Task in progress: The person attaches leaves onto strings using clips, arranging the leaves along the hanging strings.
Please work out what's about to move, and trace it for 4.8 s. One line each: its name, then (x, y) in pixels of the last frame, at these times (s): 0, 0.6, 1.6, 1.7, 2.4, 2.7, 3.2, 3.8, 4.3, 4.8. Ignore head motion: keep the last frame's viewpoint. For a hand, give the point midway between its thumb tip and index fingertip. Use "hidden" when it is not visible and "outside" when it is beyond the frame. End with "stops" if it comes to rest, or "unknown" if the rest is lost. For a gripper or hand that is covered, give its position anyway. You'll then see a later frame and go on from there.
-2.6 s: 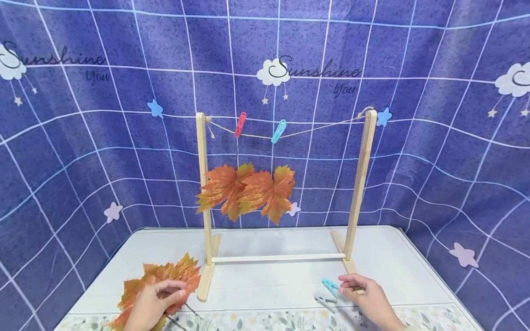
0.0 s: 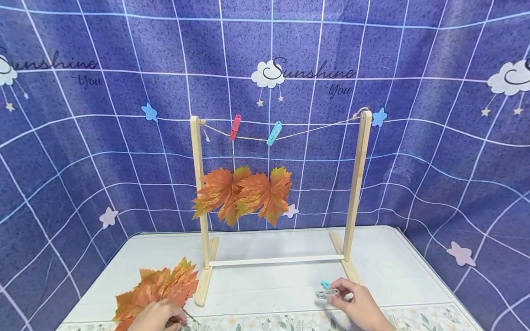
orange maple leaf: (149, 293) (149, 288) (167, 313) (170, 313) (201, 304) (208, 299) (220, 290) (232, 279) (243, 273) (256, 262)
gray clothespin: (327, 293) (323, 290) (322, 268) (322, 266) (323, 250) (323, 242) (321, 231) (321, 223) (321, 217) (322, 206)
left hand: (176, 326) (181, 316) (196, 284) (199, 280) (218, 263) (221, 257) (230, 249) (238, 239) (249, 235) (258, 224)
right hand: (322, 294) (320, 286) (318, 264) (318, 261) (319, 244) (320, 237) (316, 226) (317, 221) (318, 216) (318, 205)

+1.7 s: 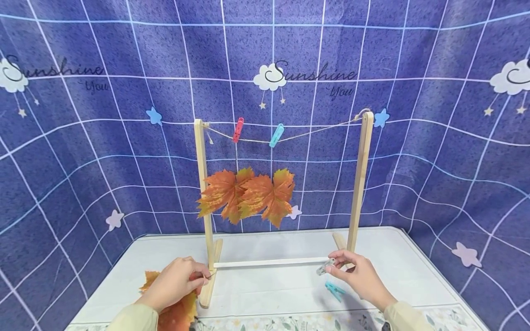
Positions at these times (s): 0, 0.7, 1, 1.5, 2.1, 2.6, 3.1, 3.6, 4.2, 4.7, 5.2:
orange maple leaf: (176, 313) (205, 304) (213, 299) (224, 291) (236, 279) (247, 273) (260, 262) (274, 249) (288, 232) (297, 220) (304, 208)
gray clothespin: (325, 267) (327, 251) (326, 243) (324, 232) (324, 224) (324, 217) (325, 207) (324, 186) (322, 166) (319, 148) (314, 131)
left hand: (204, 281) (222, 263) (225, 258) (234, 250) (242, 240) (252, 236) (262, 225) (275, 212) (290, 196) (298, 181) (300, 168)
right hand: (322, 262) (322, 245) (323, 238) (319, 227) (320, 222) (321, 217) (321, 206) (320, 183) (318, 163) (315, 144) (310, 125)

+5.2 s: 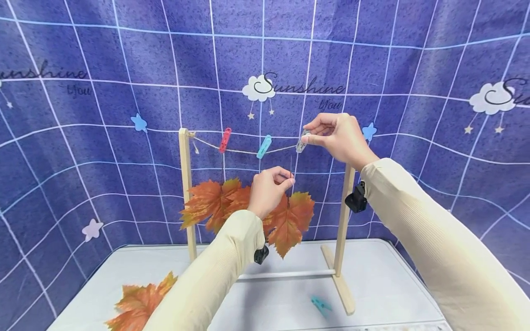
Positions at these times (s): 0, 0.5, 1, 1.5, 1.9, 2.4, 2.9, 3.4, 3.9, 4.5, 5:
orange maple leaf: (290, 221) (294, 212) (297, 210) (297, 210) (295, 204) (289, 208) stops
left hand: (288, 179) (288, 171) (292, 168) (290, 168) (290, 170) (288, 170) (287, 174) (279, 182) (260, 194) (240, 211) (216, 226)
right hand: (298, 136) (293, 132) (289, 133) (288, 135) (288, 135) (293, 132) (304, 140) (310, 158) (317, 173) (322, 199) (324, 216)

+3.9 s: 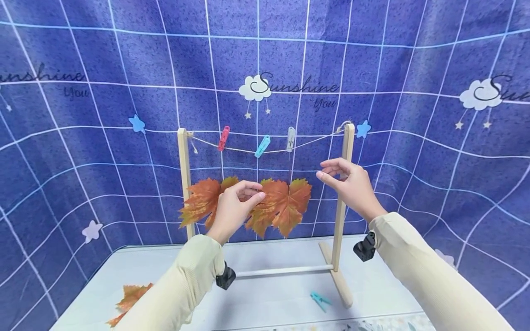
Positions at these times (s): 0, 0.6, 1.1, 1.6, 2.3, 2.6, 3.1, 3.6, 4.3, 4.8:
orange maple leaf: (131, 300) (131, 300) (131, 300) (131, 300) (131, 300) (131, 300) (131, 300) (131, 300) (131, 300) (141, 296)
left hand: (258, 191) (238, 209) (215, 224) (196, 249) (176, 283) (171, 298) (174, 312) (178, 324) (173, 329) unknown
right hand: (313, 170) (318, 196) (320, 212) (320, 229) (321, 251) (319, 262) (316, 275) (314, 287) (315, 295) (315, 305)

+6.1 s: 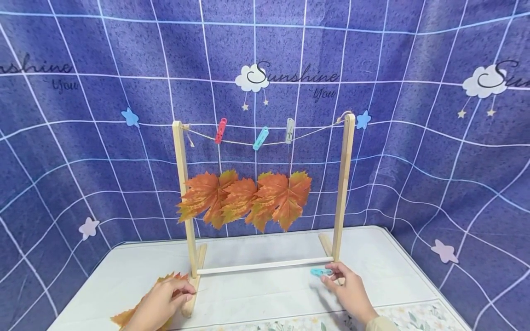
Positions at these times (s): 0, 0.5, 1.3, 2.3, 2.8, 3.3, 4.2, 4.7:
orange maple leaf: (151, 305) (170, 318) (193, 312) (219, 296) (230, 287) (247, 276) (274, 252) (285, 238)
turquoise clothespin: (320, 272) (321, 268) (315, 254) (315, 224) (314, 218) (318, 208) (326, 188) (330, 176)
left hand: (188, 297) (196, 285) (208, 266) (229, 249) (242, 242) (258, 235) (283, 211) (292, 199)
right hand: (316, 272) (317, 264) (312, 248) (311, 220) (311, 215) (314, 205) (323, 184) (327, 172)

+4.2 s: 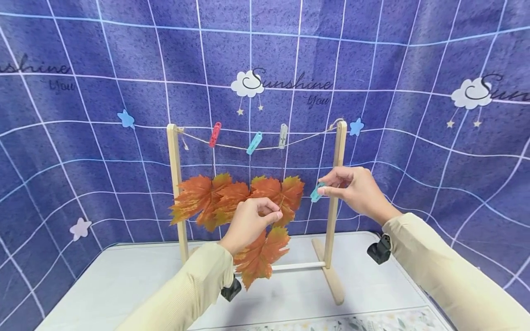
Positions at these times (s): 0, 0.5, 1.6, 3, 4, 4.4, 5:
orange maple leaf: (262, 254) (272, 241) (290, 221) (309, 197) (313, 196) (310, 191) (306, 200)
turquoise clothespin: (317, 192) (321, 181) (324, 148) (315, 128) (313, 132) stops
left hand: (275, 215) (284, 203) (298, 179) (304, 156) (306, 156) (305, 155) (299, 163)
right hand: (315, 189) (319, 177) (321, 143) (310, 122) (306, 125) (307, 126) (313, 126)

